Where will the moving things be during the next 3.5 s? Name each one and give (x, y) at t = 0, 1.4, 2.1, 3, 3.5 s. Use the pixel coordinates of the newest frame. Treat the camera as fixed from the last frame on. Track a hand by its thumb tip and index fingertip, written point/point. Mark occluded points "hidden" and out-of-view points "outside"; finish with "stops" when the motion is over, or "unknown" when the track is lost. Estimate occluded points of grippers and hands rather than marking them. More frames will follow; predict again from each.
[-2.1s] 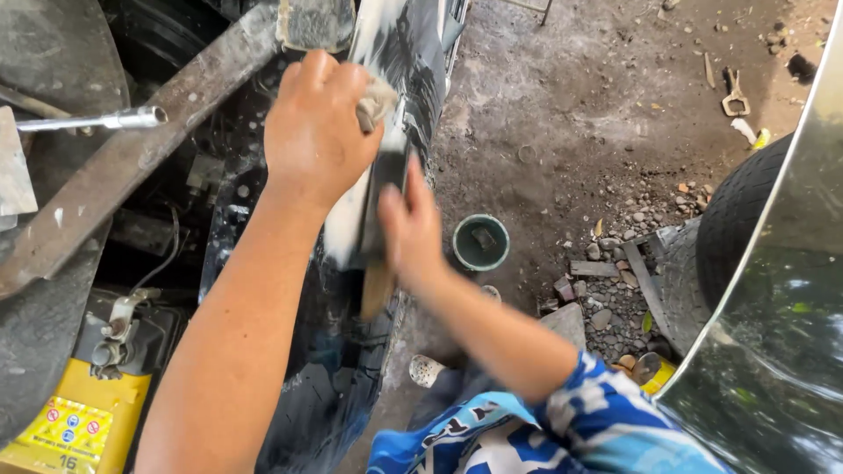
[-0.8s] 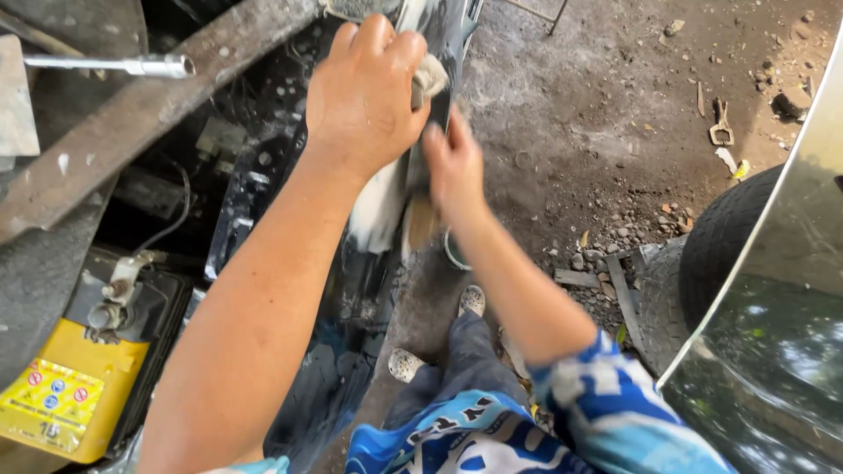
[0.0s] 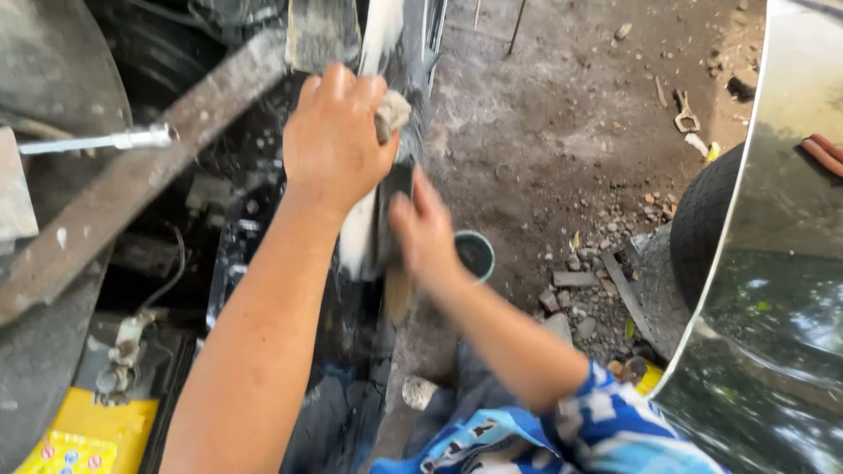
wooden sanding block with black sandpaper: (396, 237) (401, 202) (382, 325) (392, 342) (393, 341)
left hand: (392, 133)/(379, 97) (394, 118)/(379, 93) (400, 119)/(391, 83) (406, 137)/(395, 107) (402, 139)/(391, 110)
right hand: (394, 202)/(402, 163) (398, 169)/(405, 135) (385, 289)/(409, 241) (393, 314)/(419, 262) (400, 304)/(421, 255)

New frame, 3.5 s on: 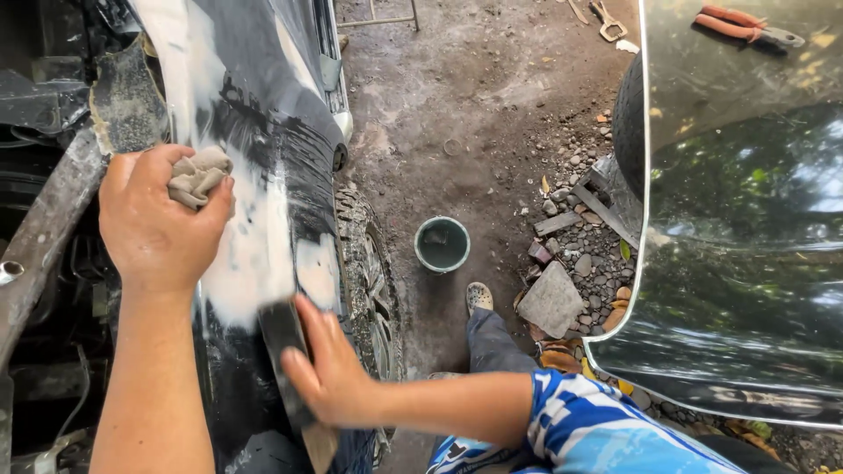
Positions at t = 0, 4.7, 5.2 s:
wooden sanding block with black sandpaper: (295, 382) (299, 319) (299, 320)
crumpled beige rag: (199, 176) (259, 262) (256, 262)
right hand: (290, 344)/(302, 287) (276, 274)/(280, 217) (270, 269)/(266, 211)

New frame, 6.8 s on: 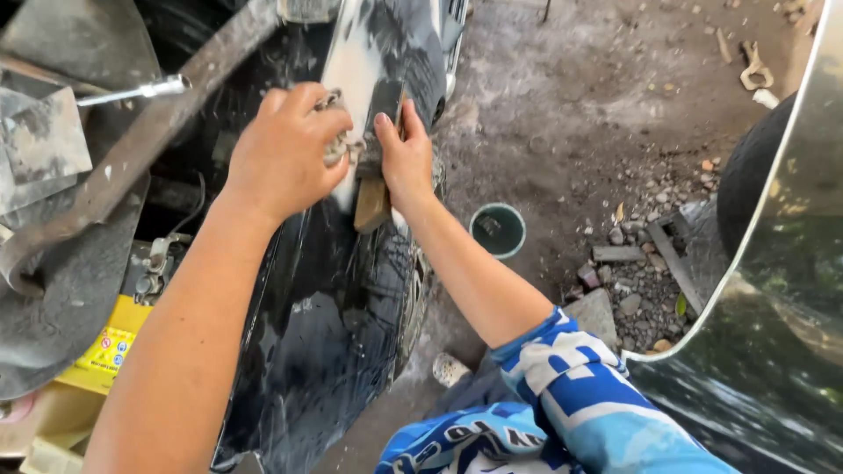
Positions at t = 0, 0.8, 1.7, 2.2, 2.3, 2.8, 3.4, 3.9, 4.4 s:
wooden sanding block with black sandpaper: (378, 155) (391, 155) (368, 228) (347, 302) (355, 303) (370, 248) (377, 184) (371, 224) (369, 255)
left hand: (344, 162)/(344, 125) (343, 135)/(334, 120) (335, 142)/(318, 126) (333, 143)/(313, 127) (335, 144)/(314, 124) (338, 142)/(319, 122) (342, 137)/(325, 119) stops
right hand: (376, 129)/(386, 105) (385, 135)/(389, 111) (362, 196)/(375, 165) (349, 252)/(364, 215) (352, 251)/(370, 212) (362, 216)/(374, 183) (370, 159)/(375, 135) (369, 178)/(383, 151) (369, 204)/(390, 173)

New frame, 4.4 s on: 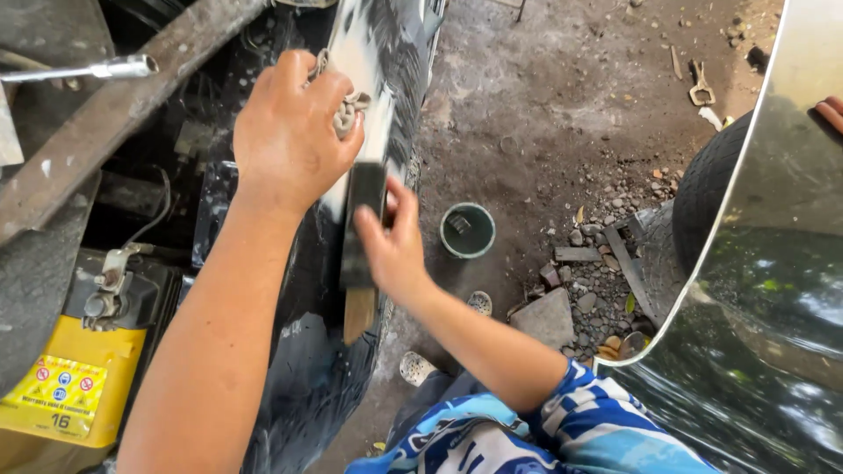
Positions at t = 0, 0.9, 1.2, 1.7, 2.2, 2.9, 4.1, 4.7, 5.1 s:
wooden sanding block with black sandpaper: (362, 250) (372, 237) (393, 160) (383, 196) (375, 229) (412, 127) (371, 286) (388, 215) (382, 285)
crumpled beige rag: (346, 109) (351, 101) (352, 107) (352, 110) (354, 105) (361, 106) (358, 104) (368, 105) (364, 110)
left hand: (358, 122)/(343, 98) (363, 113)/(350, 88) (363, 115)/(353, 88) (363, 116)/(350, 88) (365, 115)/(352, 86) (370, 118)/(358, 89) (371, 113)/(356, 86) (372, 117)/(359, 94) (371, 118)/(357, 96)
right hand: (368, 196)/(391, 164) (373, 191)/(396, 157) (391, 129)/(408, 110) (384, 147)/(406, 122) (379, 174)/(400, 147) (403, 100)/(418, 85) (372, 226)/(396, 189) (384, 186)/(403, 159) (379, 244)/(399, 202)

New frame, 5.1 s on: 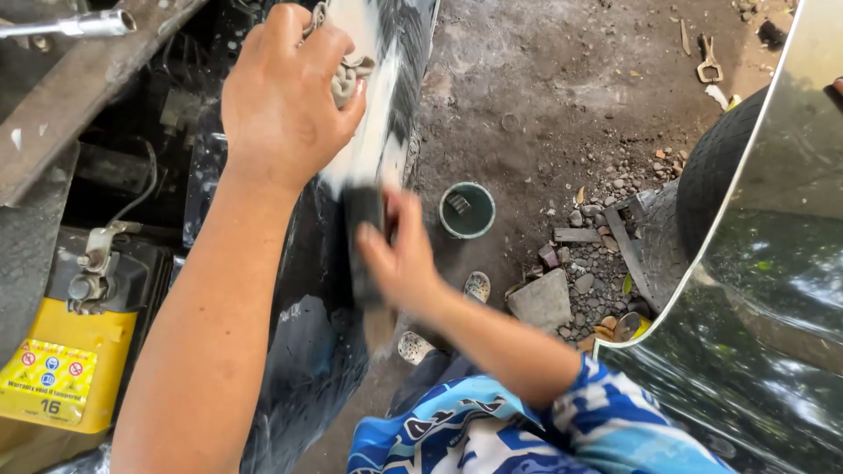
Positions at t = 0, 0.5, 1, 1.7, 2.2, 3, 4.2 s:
wooden sanding block with black sandpaper: (369, 266) (383, 203) (397, 138) (353, 216) (330, 285) (323, 285) (366, 162)
crumpled beige rag: (346, 75) (347, 66) (343, 61) (322, 38) (300, 36) (299, 44) (308, 51)
left hand: (354, 85)/(338, 59) (353, 79)/(340, 48) (360, 75)/(350, 42) (342, 47)/(322, 11) (323, 44)/(296, 12) (324, 49)/(294, 10) (326, 47)/(304, 17)
right hand: (366, 223)/(387, 178) (378, 171)/(397, 131) (389, 113)/(412, 78) (355, 163)/(397, 123) (328, 241)/(374, 185) (323, 234)/(370, 178) (365, 117)/(403, 88)

